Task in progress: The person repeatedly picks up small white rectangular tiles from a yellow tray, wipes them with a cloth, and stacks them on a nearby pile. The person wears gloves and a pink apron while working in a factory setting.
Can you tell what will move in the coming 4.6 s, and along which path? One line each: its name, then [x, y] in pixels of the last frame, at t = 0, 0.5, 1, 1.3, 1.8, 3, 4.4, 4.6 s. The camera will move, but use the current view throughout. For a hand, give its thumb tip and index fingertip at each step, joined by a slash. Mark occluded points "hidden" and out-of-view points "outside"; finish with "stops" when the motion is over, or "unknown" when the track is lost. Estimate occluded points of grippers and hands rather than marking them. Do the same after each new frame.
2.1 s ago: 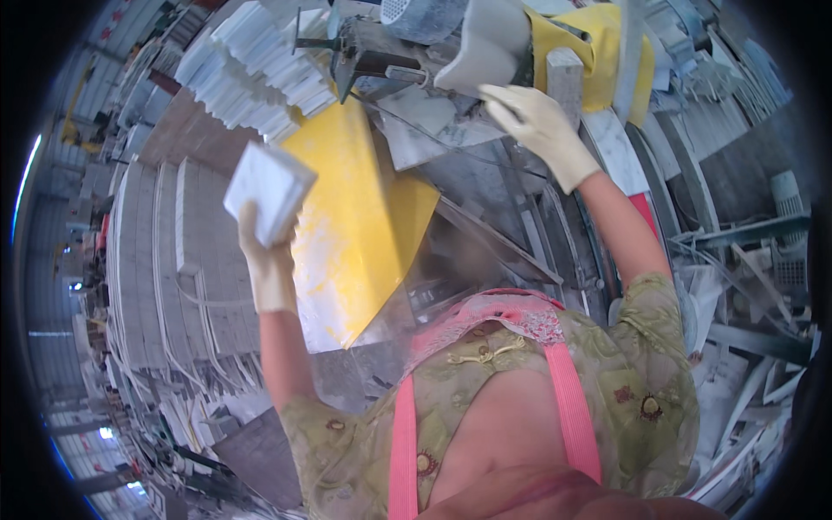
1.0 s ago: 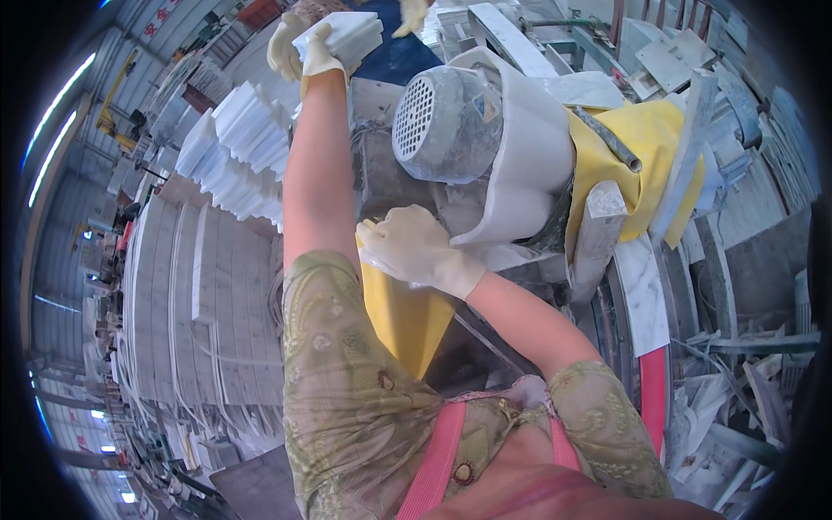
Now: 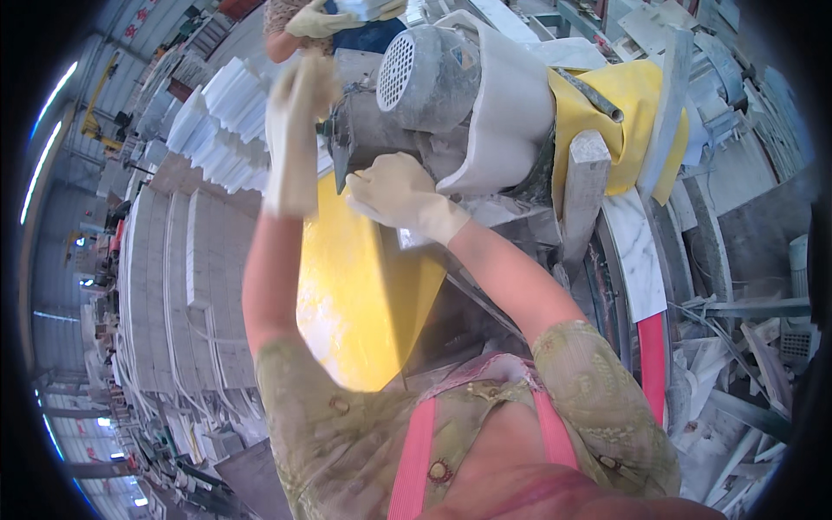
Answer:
left hand: [310, 64]/[323, 63] [344, 404]/[346, 388] [365, 389]/[373, 369] [386, 400]/[395, 377] [391, 396]/[398, 376] [416, 337]/[409, 326] [426, 339]/[417, 330] [426, 338]/[417, 330]
right hand: [358, 197]/[370, 195] [353, 215]/[345, 186] [575, 407]/[570, 393] [602, 417]/[596, 401] [619, 392]/[611, 374] [655, 351]/[666, 338] [642, 350]/[666, 338] [641, 351]/[665, 339]

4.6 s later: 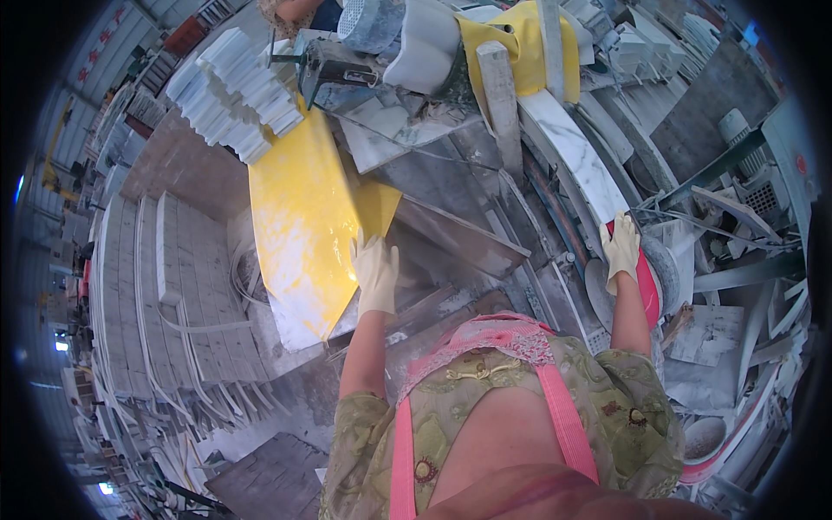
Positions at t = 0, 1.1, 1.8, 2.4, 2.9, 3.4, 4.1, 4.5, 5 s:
right hand: [603, 226]/[622, 212] [609, 238]/[626, 224] [612, 246]/[629, 232] [613, 252]/[631, 238] [613, 258]/[631, 245] [615, 264]/[634, 249] [617, 270]/[637, 256] [619, 275]/[638, 259] [621, 281]/[640, 263]

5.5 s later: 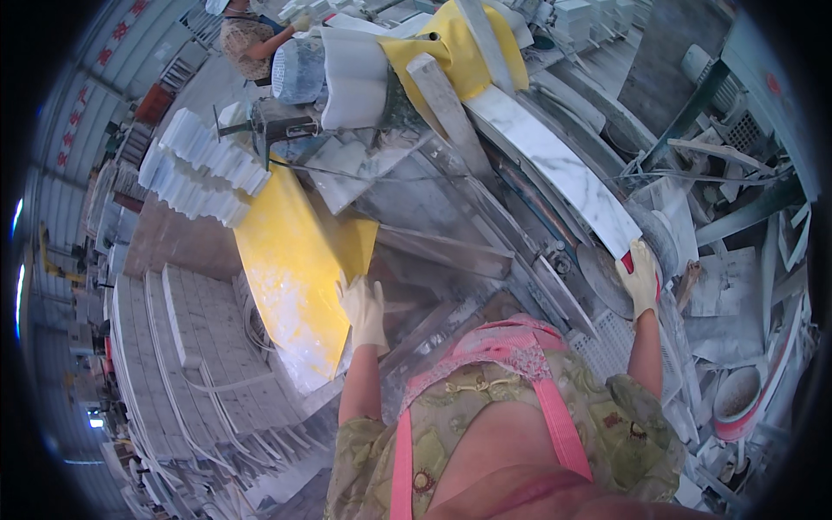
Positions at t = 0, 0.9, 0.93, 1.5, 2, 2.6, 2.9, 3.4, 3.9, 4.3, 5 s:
small stack of white tiles: [623, 238] [605, 216] [605, 215] [596, 190] [337, 274] [316, 339] [312, 340] [306, 342] [310, 342] [318, 342] [318, 317]
white marble tile: hidden hidden hidden hidden hidden [587, 196] [587, 196] [587, 196] [583, 195] [568, 175] [389, 250]
left hand: [376, 282]/[366, 280] [370, 283]/[361, 281] [370, 283]/[361, 280] [382, 274]/[373, 275] [339, 304]/[328, 301] [309, 327]/[309, 330] [302, 331]/[304, 330] [297, 331]/[300, 329] [302, 331]/[300, 332] [309, 327]/[315, 328] [315, 313]/[323, 322]
right hand: [619, 264]/[633, 238] [608, 238]/[606, 202] [606, 237]/[603, 201] [605, 206]/[603, 178] [354, 293]/[348, 292] [538, 205]/[522, 181] [585, 221]/[584, 181] [595, 207]/[586, 174] [579, 206]/[580, 175] [571, 188]/[557, 158] [413, 219]/[409, 215]

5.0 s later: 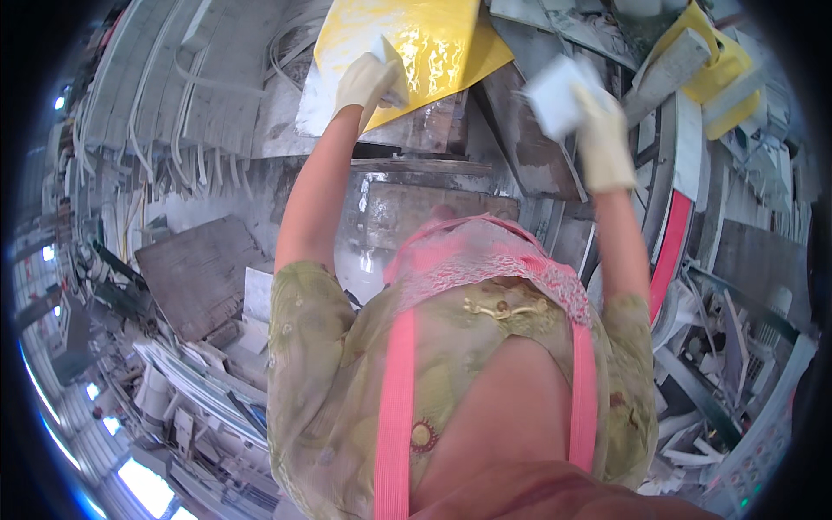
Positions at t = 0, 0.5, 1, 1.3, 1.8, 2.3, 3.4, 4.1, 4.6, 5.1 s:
small stack of white tiles: [389, 71] [370, 65] [385, 77] [386, 76] [387, 76] [363, 81] [391, 61] [400, 66] [410, 57] [406, 62]
white marble tile: [562, 96] [421, 84] hidden hidden hidden hidden hidden hidden hidden hidden
white marble tile: hidden [690, 192] [690, 192] [693, 193] [696, 170] [699, 163] [408, 69] hidden hidden hidden
left hand: [394, 65]/[388, 81] [393, 59]/[366, 59] [393, 60]/[364, 55] [396, 60]/[371, 51] [399, 61]/[369, 50] [371, 65]/[344, 58] [402, 49]/[384, 58] [430, 73]/[374, 62] [446, 66]/[373, 55] [446, 78]/[372, 86]
right hand: [582, 97]/[574, 88] [403, 108]/[402, 70] [661, 206]/[680, 180] [664, 187]/[680, 169] [667, 167]/[682, 141] [671, 165]/[679, 137] [400, 93]/[426, 52] [412, 51]/[401, 43] [408, 38]/[393, 43] unknown

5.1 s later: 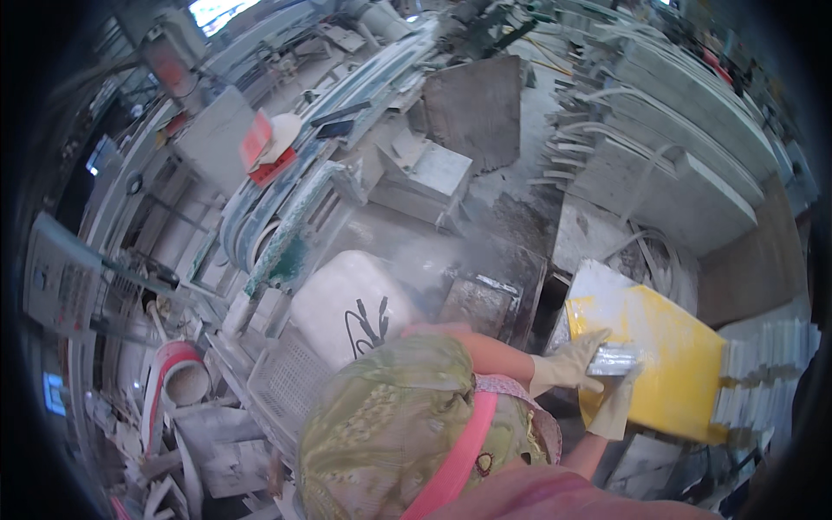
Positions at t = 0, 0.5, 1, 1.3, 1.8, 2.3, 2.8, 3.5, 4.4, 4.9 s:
small stack of white tiles: [614, 360] [614, 347] [607, 348] [613, 353] [616, 356] [614, 366] [616, 366] [608, 339] [605, 316] [606, 312]
left hand: [592, 390]/[602, 328] [600, 370]/[612, 308] [590, 364]/[609, 315] [592, 365]/[632, 330] [603, 368]/[614, 349] [613, 374]/[613, 358] [613, 374]/[615, 358] [604, 353]/[624, 325] [605, 325]/[633, 303] [604, 320]/[634, 303]

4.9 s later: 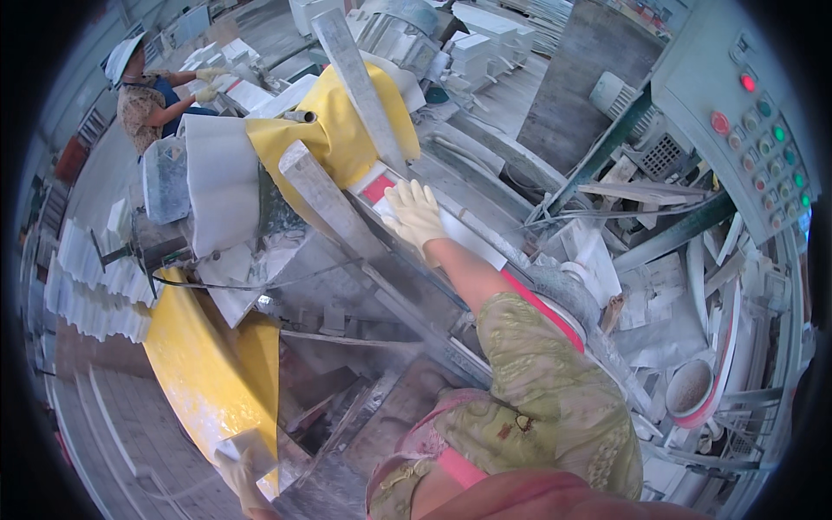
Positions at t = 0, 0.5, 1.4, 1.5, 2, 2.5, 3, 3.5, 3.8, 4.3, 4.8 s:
small stack of white tiles: [246, 454] [245, 442] [243, 442] [243, 442] [241, 444] [242, 445] [246, 436] [246, 437] [242, 439] [233, 441] [238, 453]
few white marble tiles: hidden hidden [515, 289] [509, 283] [481, 264] [456, 247] [461, 233] [385, 237] [262, 377] [244, 426] [250, 432]
left hand: [249, 451]/[219, 446] [245, 439]/[218, 436] [242, 438]/[222, 433] [241, 438]/[220, 433] [240, 438]/[216, 436] [241, 440]/[216, 438] [252, 434]/[227, 437] [252, 431]/[226, 434] [243, 432]/[227, 444] [225, 428]/[229, 440] [247, 443]/[223, 468]
right hand: [387, 217]/[390, 189] [439, 260]/[437, 235] [525, 303]/[514, 273] [520, 298]/[501, 270] [494, 280]/[482, 250] [473, 256]/[458, 235] [470, 248]/[458, 220] [378, 225]/[384, 210] [257, 373]/[263, 356] [252, 457]/[244, 417] [216, 405]/[207, 400]

